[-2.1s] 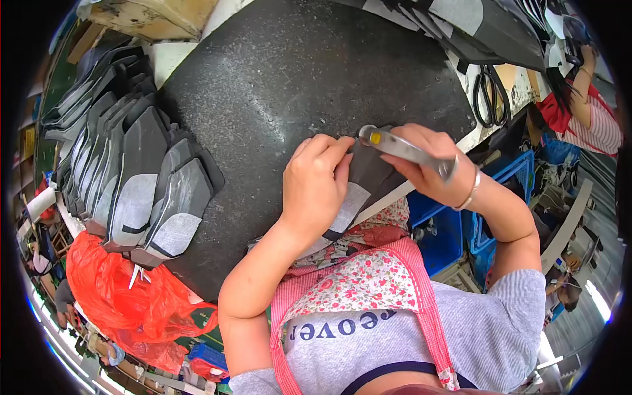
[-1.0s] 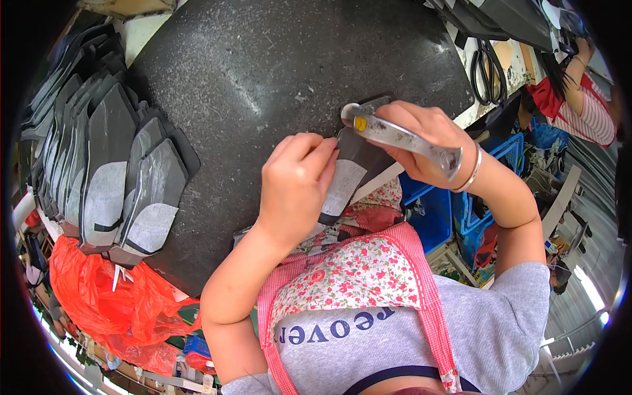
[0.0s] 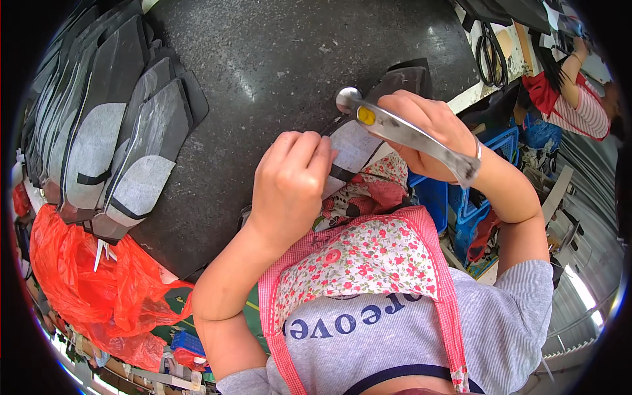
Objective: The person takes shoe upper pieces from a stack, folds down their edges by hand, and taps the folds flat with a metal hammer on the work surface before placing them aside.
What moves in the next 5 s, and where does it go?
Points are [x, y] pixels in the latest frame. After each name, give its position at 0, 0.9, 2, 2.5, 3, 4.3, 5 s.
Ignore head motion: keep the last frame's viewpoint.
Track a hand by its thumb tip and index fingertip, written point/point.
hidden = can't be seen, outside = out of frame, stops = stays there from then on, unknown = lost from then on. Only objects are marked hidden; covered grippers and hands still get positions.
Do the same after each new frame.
metal hammer with wooden handle: [383, 122] [359, 156] [312, 201] [299, 205] [292, 208] [343, 1] [256, 212]
black shoe upper piece with grey patch: [344, 168] [336, 175] [320, 179] [318, 180] [318, 180] outside outside
black shoe upper piece with grey patch: [136, 195] [136, 195] [136, 195] [136, 195] [136, 195] [148, 179] [186, 214]
left hand: [330, 156]/[327, 144] [305, 183]/[301, 172] [261, 215]/[256, 204] [257, 218]/[247, 209] [261, 226]/[254, 216] [109, 135]/[81, 143] [202, 221]/[192, 187]
right hand: [386, 134]/[377, 111] [367, 176]/[348, 150] [324, 213]/[303, 192] [316, 217]/[295, 199] [313, 219]/[288, 201] outside [257, 201]/[237, 176]

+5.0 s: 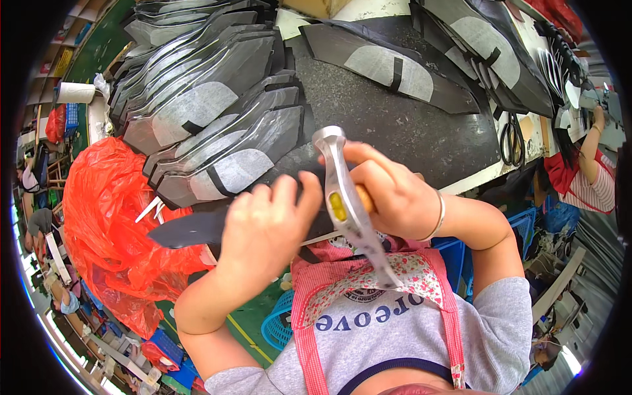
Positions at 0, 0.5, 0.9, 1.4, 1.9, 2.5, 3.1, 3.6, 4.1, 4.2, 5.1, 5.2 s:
metal hammer with wooden handle: [348, 205] [442, 142] [424, 161] [420, 156] [410, 167] [406, 173] [398, 181] [385, 190] [361, 219] [363, 208] [341, 239] [340, 235]
black shoe upper piece with grey patch: [272, 202] [368, 206] [372, 209] [372, 211] [370, 207] [366, 213] [365, 213] [361, 214] [356, 213] [357, 212] [351, 215] [349, 214]
left hand: [291, 208]/[298, 180] [378, 175]/[382, 154] [386, 165]/[389, 150] [381, 170]/[385, 153] [379, 178]/[385, 164] [370, 184]/[370, 173] [357, 199]/[356, 190] [343, 211]/[342, 198] [331, 222]/[334, 210] [327, 226]/[330, 213] [304, 236]/[303, 227] [300, 236]/[296, 227]
right hand: [347, 201]/[347, 178] [442, 153]/[443, 134] [422, 178]/[424, 161] [416, 169]/[412, 155] [411, 174]/[407, 161] [410, 185]/[400, 172] [400, 195]/[397, 181] [386, 208]/[380, 192] [374, 229]/[361, 209] [370, 229]/[360, 206] [356, 250]/[340, 226] [354, 251]/[339, 225]

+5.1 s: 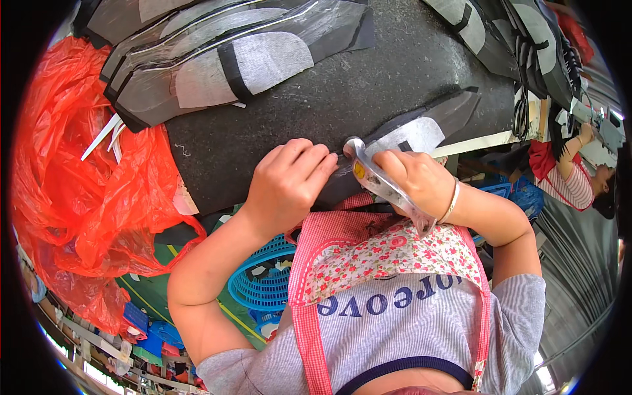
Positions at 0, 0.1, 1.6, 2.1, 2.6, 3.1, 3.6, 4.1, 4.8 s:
metal hammer with wooden handle: [372, 178] [371, 173] [347, 177] [420, 135] [449, 40] [256, 44] [352, 199] [455, 93] [478, 93]
black shoe upper piece with grey patch: [400, 148] [398, 147] [391, 146] [401, 138] [458, 10] [460, 23] stops
black shoe upper piece with grey patch: [235, 71] [235, 71] [235, 71] [235, 71] [235, 71] [246, 65] [345, 166] [421, 137] [435, 134]
left hand: [326, 171]/[330, 159] [320, 171]/[321, 158] [313, 184]/[313, 171] [268, 60]/[253, 29] [267, 55]/[244, 38] [207, 51]/[221, 32] [280, 81]/[257, 82] [420, 109]/[410, 91] [430, 98]/[440, 87]
right hand: [386, 194]/[377, 161] [384, 194]/[375, 160] [361, 186]/[361, 163] [420, 150]/[419, 125] [454, 41]/[458, 34] [260, 46]/[263, 34] [358, 188]/[357, 171] [458, 106]/[467, 89] [474, 107]/[478, 90]

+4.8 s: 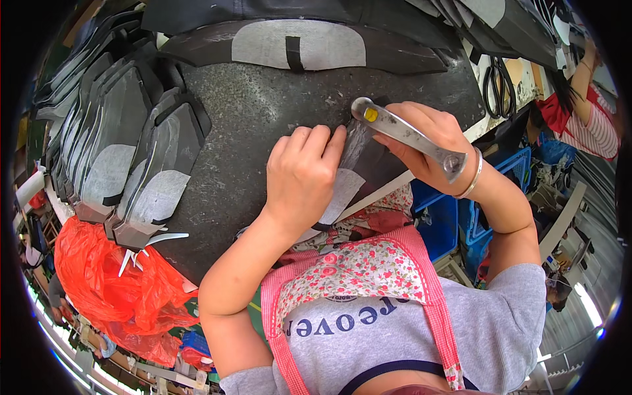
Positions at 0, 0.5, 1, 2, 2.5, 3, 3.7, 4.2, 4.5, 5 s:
metal hammer with wooden handle: [385, 120] [378, 126] [367, 143] [345, 181] [334, 180] [329, 184] [314, 205] [309, 229] [304, 230] [300, 238]
black shoe upper piece with grey patch: [331, 205] [332, 203] [333, 201] [327, 208] [321, 209] [319, 206] [315, 209] [310, 203] stops
left hand: [333, 150]/[339, 132] [336, 158]/[341, 141] [329, 169]/[335, 149] [314, 193]/[312, 182] [302, 206]/[303, 192] [296, 214]/[289, 202] [281, 227]/[276, 221] [271, 237]/[266, 231] [262, 241]/[255, 234] [262, 243]/[251, 237]
right hand: [384, 144]/[381, 119] [376, 147]/[372, 128] [376, 157]/[365, 130] [361, 183]/[342, 172] [340, 201]/[328, 191] [330, 201]/[321, 188] [327, 220]/[301, 212] [322, 240]/[298, 224] [326, 244]/[296, 224] [322, 248]/[290, 229]

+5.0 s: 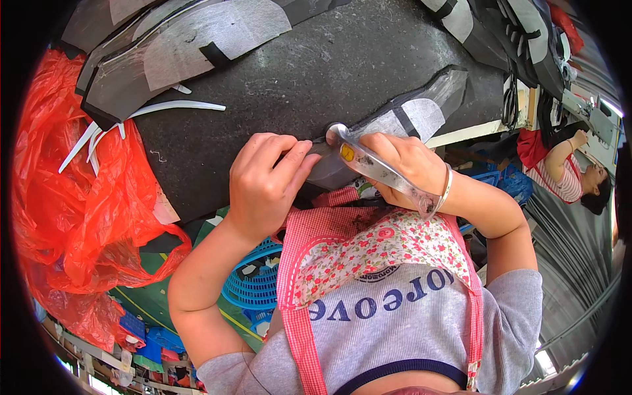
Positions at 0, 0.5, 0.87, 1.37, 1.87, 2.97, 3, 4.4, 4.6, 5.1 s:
metal hammer with wooden handle: [362, 162] [358, 164] [403, 130] [531, 91] [415, 61] [445, 144] [444, 144] [474, 97] [469, 95] [459, 103]
black shoe upper piece with grey patch: [400, 122] [399, 120] [386, 135] [496, 44] [443, 8] stops
black shoe upper piece with grey patch: [210, 45] [210, 45] [210, 45] [210, 45] [222, 36] [402, 178] [401, 179] [436, 125] [437, 122] [430, 125]
left hand: [309, 160]/[306, 144] [311, 171]/[312, 154] [310, 164]/[310, 150] [225, 33]/outside [261, 61]/[251, 38] [345, 192]/[342, 157] [343, 192]/[342, 160] [431, 93]/[439, 83] [429, 94]/[438, 83] [425, 99]/[433, 86]
right hand: [379, 180]/[361, 146] [361, 180]/[353, 149] [399, 146]/[407, 119] [502, 67]/[519, 49] [417, 51]/[418, 22] [444, 146]/[447, 130] [444, 146]/[448, 130] [468, 110]/[473, 92] [465, 108]/[466, 91] [458, 114]/[459, 99]

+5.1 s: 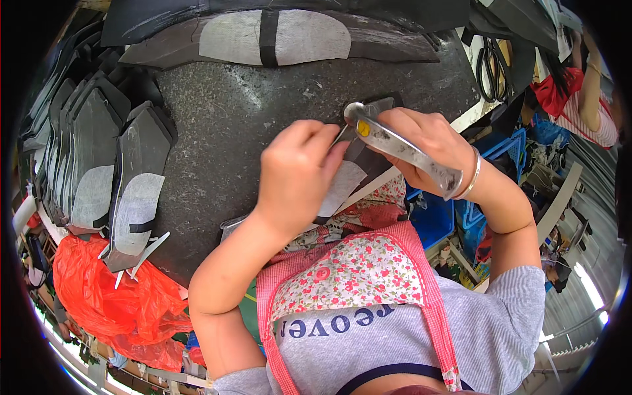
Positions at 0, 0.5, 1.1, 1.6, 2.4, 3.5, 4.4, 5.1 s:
metal hammer with wooden handle: [379, 136] [374, 148] [360, 169] [347, 179] [321, 200] [304, 239] [285, 245] [285, 248]
black shoe upper piece with grey patch: [328, 199] [321, 203] [319, 206] [324, 204] [320, 210] [308, 211] stops
left hand: [334, 149]/[336, 131] [317, 168]/[318, 152] [304, 194]/[299, 183] [293, 203]/[290, 190] [289, 219]/[285, 209] [268, 240]/[264, 233] [259, 249]/[249, 245] [262, 255]/[253, 248]
right hand: [385, 149]/[375, 132] [387, 173]/[375, 139] [372, 183]/[356, 162] [358, 199]/[345, 177] [331, 216]/[320, 200] [315, 248]/[299, 229] [306, 254]/[280, 241] [303, 259]/[277, 243]

